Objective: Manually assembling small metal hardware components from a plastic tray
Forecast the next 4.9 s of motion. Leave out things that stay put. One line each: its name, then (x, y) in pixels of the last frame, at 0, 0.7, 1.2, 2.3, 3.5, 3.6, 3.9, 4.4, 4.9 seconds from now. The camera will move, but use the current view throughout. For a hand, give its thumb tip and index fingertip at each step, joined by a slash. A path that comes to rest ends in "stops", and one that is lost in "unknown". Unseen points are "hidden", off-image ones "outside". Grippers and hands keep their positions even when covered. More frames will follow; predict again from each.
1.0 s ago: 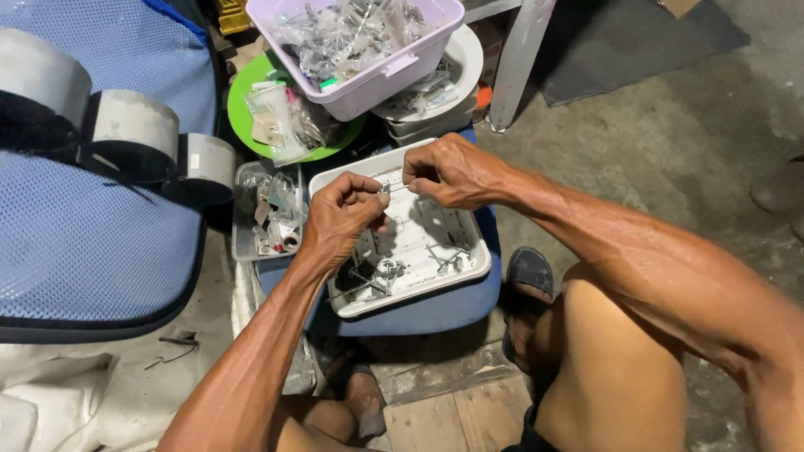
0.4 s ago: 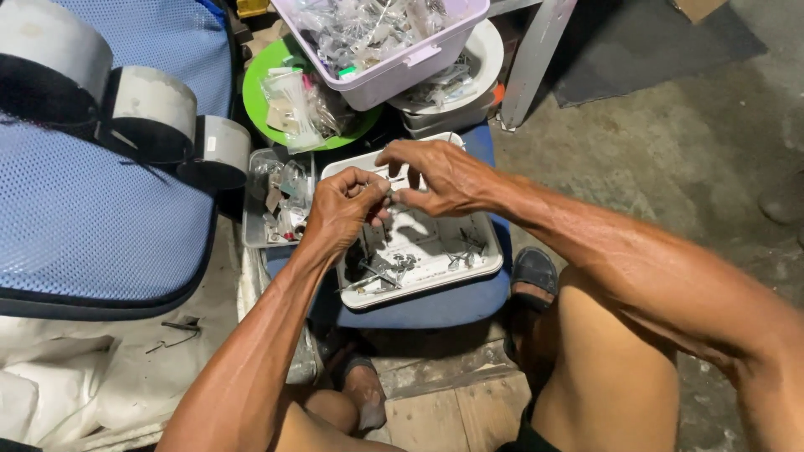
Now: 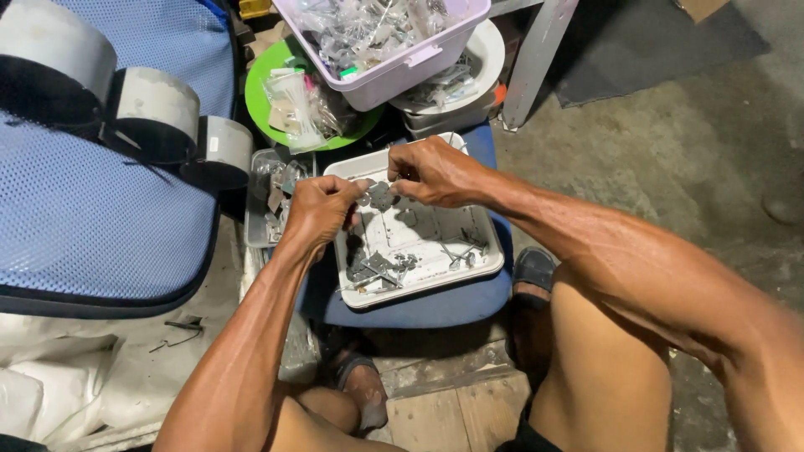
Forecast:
small metal pin assembly: (391, 187) (435, 183) hidden hidden hidden hidden hidden hidden hidden
small metal pin assembly: hidden hidden hidden (403, 191) (386, 174) (388, 173) (389, 177) (390, 173) (398, 174)
left hand: (365, 184)/(359, 198) (388, 212)/(382, 202) (383, 215)/(377, 215) (399, 198)/(403, 202) (373, 171)/(375, 174) (378, 173)/(380, 174) (383, 175)/(385, 176) (385, 174)/(382, 171) (399, 183)/(396, 184)
right hand: (398, 188)/(400, 184) (452, 182)/(450, 185) (470, 261)/(455, 267) (409, 195)/(407, 189) (391, 169)/(386, 163) (390, 174)/(379, 157) (390, 173)/(383, 165) (402, 174)/(393, 166) (399, 179)/(389, 172)

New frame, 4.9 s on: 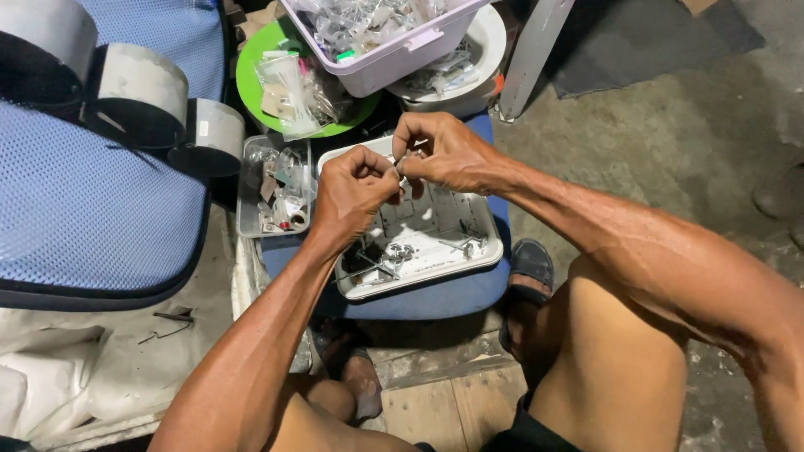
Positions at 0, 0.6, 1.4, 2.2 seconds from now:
small metal pin assembly: (398, 163) (441, 155) (452, 156) hidden
left hand: (399, 173)/(396, 173) (360, 176)/(360, 176) (399, 197)/(399, 188) (407, 210)/(410, 208)
right hand: (399, 168)/(390, 161) (435, 169)/(434, 167) (440, 173)/(446, 171) (442, 205)/(441, 206)

